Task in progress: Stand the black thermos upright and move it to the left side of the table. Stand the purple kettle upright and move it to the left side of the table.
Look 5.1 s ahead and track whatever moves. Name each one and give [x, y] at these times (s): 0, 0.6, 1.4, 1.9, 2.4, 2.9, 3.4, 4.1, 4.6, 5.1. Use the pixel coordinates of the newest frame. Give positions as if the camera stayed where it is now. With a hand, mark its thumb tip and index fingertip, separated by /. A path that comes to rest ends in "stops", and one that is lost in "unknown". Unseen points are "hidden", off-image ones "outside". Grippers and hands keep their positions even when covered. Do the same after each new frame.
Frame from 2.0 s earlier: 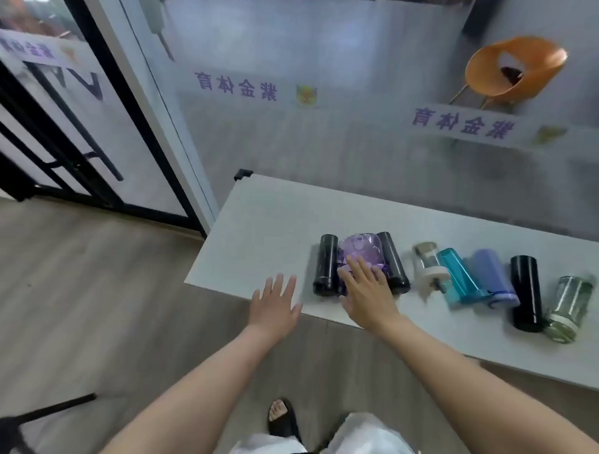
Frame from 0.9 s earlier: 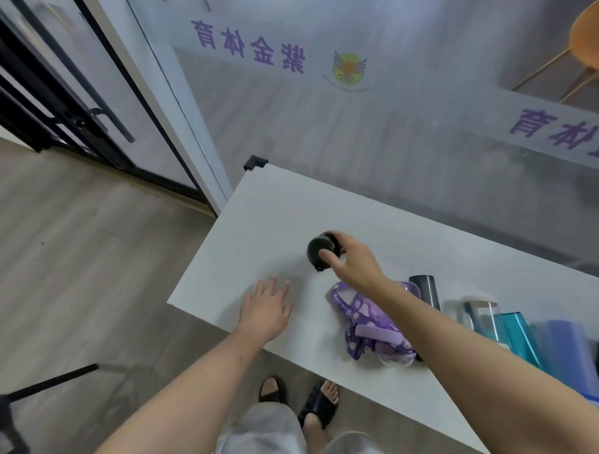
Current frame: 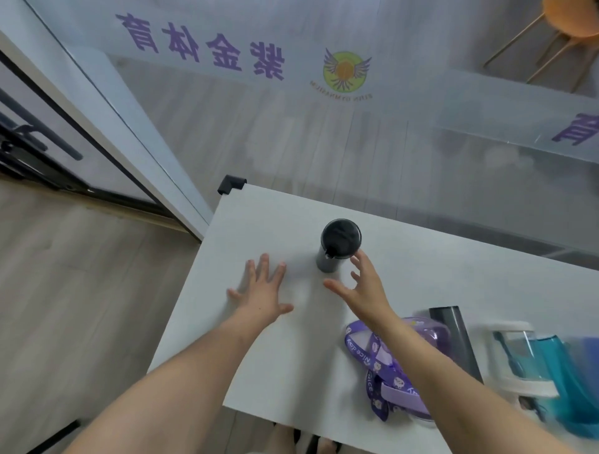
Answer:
dark translucent bottle with black lid: [337, 245] [321, 209] [311, 200] [309, 205] stops
purple bottle with patterned strap: [412, 365] [412, 365] [412, 365] [412, 365] [412, 365] [395, 342] [378, 281] [378, 272] [378, 265] [378, 263]
left hand: [291, 303]/[282, 262] [291, 306]/[282, 262] [291, 305]/[282, 262] [289, 304]/[282, 264] [322, 342]/[321, 300] [321, 342]/[321, 300] [320, 337]/[316, 295] [310, 339]/[315, 294] stops
right hand: [324, 282]/[346, 250] [309, 238]/[319, 217] [300, 232]/[310, 214] [356, 265]/[356, 249] [420, 399]/[419, 359] [404, 361]/[412, 351] [417, 253]/[404, 269] [414, 258]/[413, 247] [391, 285]/[388, 241] [400, 271]/[385, 232]

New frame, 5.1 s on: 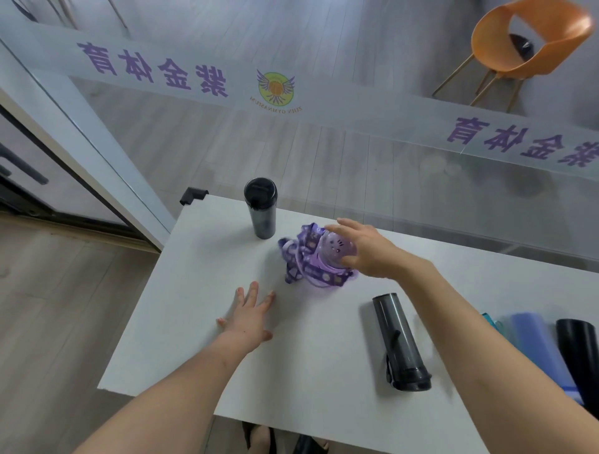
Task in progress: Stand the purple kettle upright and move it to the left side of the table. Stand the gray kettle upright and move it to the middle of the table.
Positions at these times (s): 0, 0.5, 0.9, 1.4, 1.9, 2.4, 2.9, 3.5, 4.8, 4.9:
purple bottle with patterned strap: [325, 256] [328, 256] [327, 248] [323, 233] stops
gray bottle with black lid and loop: [402, 343] [402, 343] [402, 343] [402, 343] [402, 343] [402, 343] [402, 343] [407, 337] [424, 283] [429, 283]
left hand: [269, 335]/[273, 292] [270, 336]/[272, 292] [275, 343]/[272, 289] [275, 342]/[273, 288] [274, 342]/[273, 288] [274, 342]/[273, 288] [274, 341]/[272, 290] [335, 364]/[335, 316] [345, 347]/[337, 310] [349, 347]/[339, 305]
right hand: [341, 259]/[326, 225] [333, 261]/[335, 218] [323, 251]/[346, 213] [322, 233]/[342, 202] [322, 230]/[342, 198] [322, 230]/[341, 198] [342, 237]/[362, 209] [393, 379]/[387, 340] [436, 259]/[422, 264] [434, 275]/[427, 270]

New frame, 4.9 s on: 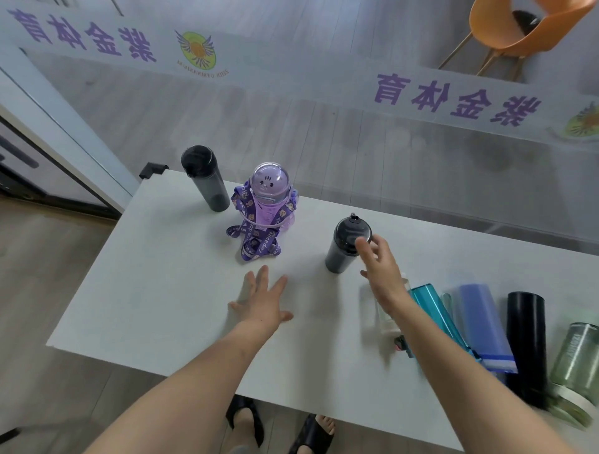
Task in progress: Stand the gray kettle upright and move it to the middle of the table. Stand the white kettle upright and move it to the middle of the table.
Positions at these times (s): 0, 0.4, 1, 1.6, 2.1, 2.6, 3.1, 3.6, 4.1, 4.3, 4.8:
gray bottle with black lid and loop: [347, 243] [348, 242] [332, 204] stops
clear bottle with white lid: [388, 318] [388, 318] [388, 318] [388, 318] [388, 318] [399, 308] [391, 289] [393, 263] [391, 257] stops
left hand: [289, 314]/[284, 274] [291, 317]/[287, 274] [291, 317]/[286, 273] [290, 317]/[287, 273] [290, 317]/[286, 273] [322, 314]/[320, 276] [330, 326]/[328, 279] [328, 325]/[328, 279] [329, 325]/[328, 279] [329, 325]/[328, 279] [328, 317]/[326, 274]
right hand: [357, 237]/[362, 236] [323, 261]/[351, 247] [320, 229]/[334, 213] [322, 227]/[334, 210] [322, 231]/[340, 211] [381, 314]/[382, 290] [388, 273]/[384, 261] [413, 260]/[406, 239] [373, 274]/[404, 236] [377, 273]/[404, 233] [375, 271]/[394, 243]

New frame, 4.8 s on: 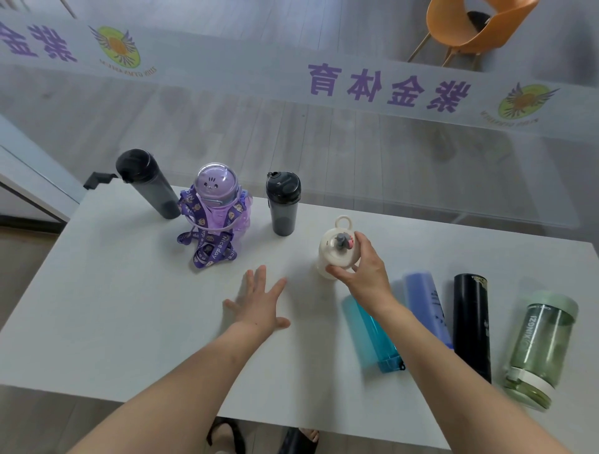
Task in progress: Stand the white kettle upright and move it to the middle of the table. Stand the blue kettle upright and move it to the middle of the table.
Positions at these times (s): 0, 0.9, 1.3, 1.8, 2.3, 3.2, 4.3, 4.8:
clear bottle with white lid: [339, 251] [338, 221] stops
teal blue translucent bottle: [380, 339] [380, 339] [380, 339] [380, 339] [380, 339] [387, 331] [427, 249] [391, 250]
left hand: [288, 321]/[284, 276] [288, 323]/[287, 272] [288, 323]/[287, 272] [288, 323]/[286, 272] [288, 323]/[286, 272] [308, 332]/[306, 295] [344, 327]/[332, 279] [343, 324]/[331, 279]
right hand: [328, 268]/[347, 238] [331, 236]/[345, 215] [333, 228]/[345, 209] [333, 228]/[345, 205] [334, 230]/[344, 203] [357, 308]/[367, 274] [393, 271]/[410, 254] [371, 275]/[395, 250]

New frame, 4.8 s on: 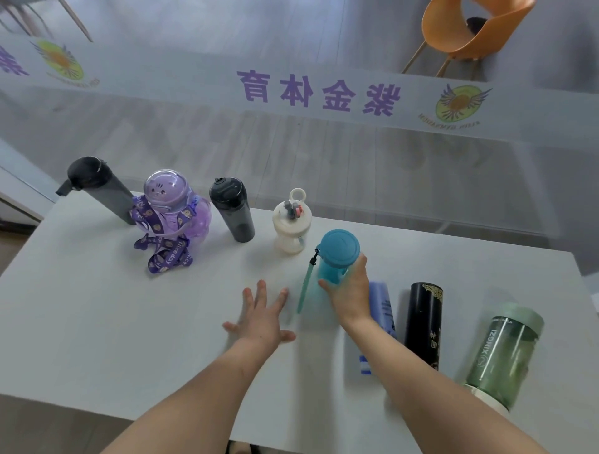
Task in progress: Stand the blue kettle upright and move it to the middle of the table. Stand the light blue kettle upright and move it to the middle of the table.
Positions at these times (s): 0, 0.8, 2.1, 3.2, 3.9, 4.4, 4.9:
teal blue translucent bottle: [336, 257] [348, 237] [350, 231] stops
light periwinkle blue bottle: [380, 314] [380, 314] [380, 314] [425, 271] [425, 263] [416, 238] [414, 237]
left hand: [293, 334]/[285, 287] [293, 334]/[285, 286] [292, 335]/[285, 286] [309, 340]/[311, 297] [349, 342]/[345, 289] stops
right hand: [321, 283]/[346, 257] [337, 240]/[362, 210] [378, 303]/[385, 278] [421, 239]/[417, 261] [396, 275]/[425, 241] [394, 250]/[424, 221] [396, 249]/[424, 219]

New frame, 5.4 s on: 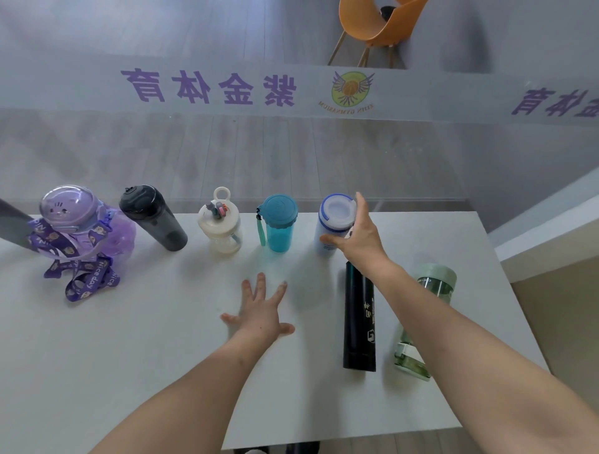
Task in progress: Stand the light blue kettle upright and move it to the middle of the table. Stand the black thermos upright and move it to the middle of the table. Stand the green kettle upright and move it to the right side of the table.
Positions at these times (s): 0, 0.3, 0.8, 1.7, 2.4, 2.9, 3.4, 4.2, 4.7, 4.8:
black thermos with gold pattern: [360, 316] [360, 316] [359, 315] [409, 246] [397, 221] [397, 218] [398, 218] stops
green translucent bottle: [424, 320] [424, 320] [424, 320] [424, 320] [424, 320] [424, 320] [424, 320] [428, 327] [459, 269] [467, 265]
left hand: [292, 328]/[285, 280] [285, 330]/[284, 282] [311, 338]/[306, 303] [352, 319]/[333, 280] [352, 326]/[339, 282] [351, 326]/[339, 282] [353, 327]/[338, 283] [357, 332]/[354, 297] [366, 333]/[355, 297] [363, 333]/[355, 297]
right hand: [322, 238]/[356, 196] [364, 271]/[371, 248] [377, 314]/[339, 309] [398, 270]/[403, 246] [383, 246]/[393, 221] [384, 240]/[392, 221] [387, 246]/[401, 214] [456, 339]/[418, 316] [457, 298]/[463, 260] [460, 290]/[470, 261]

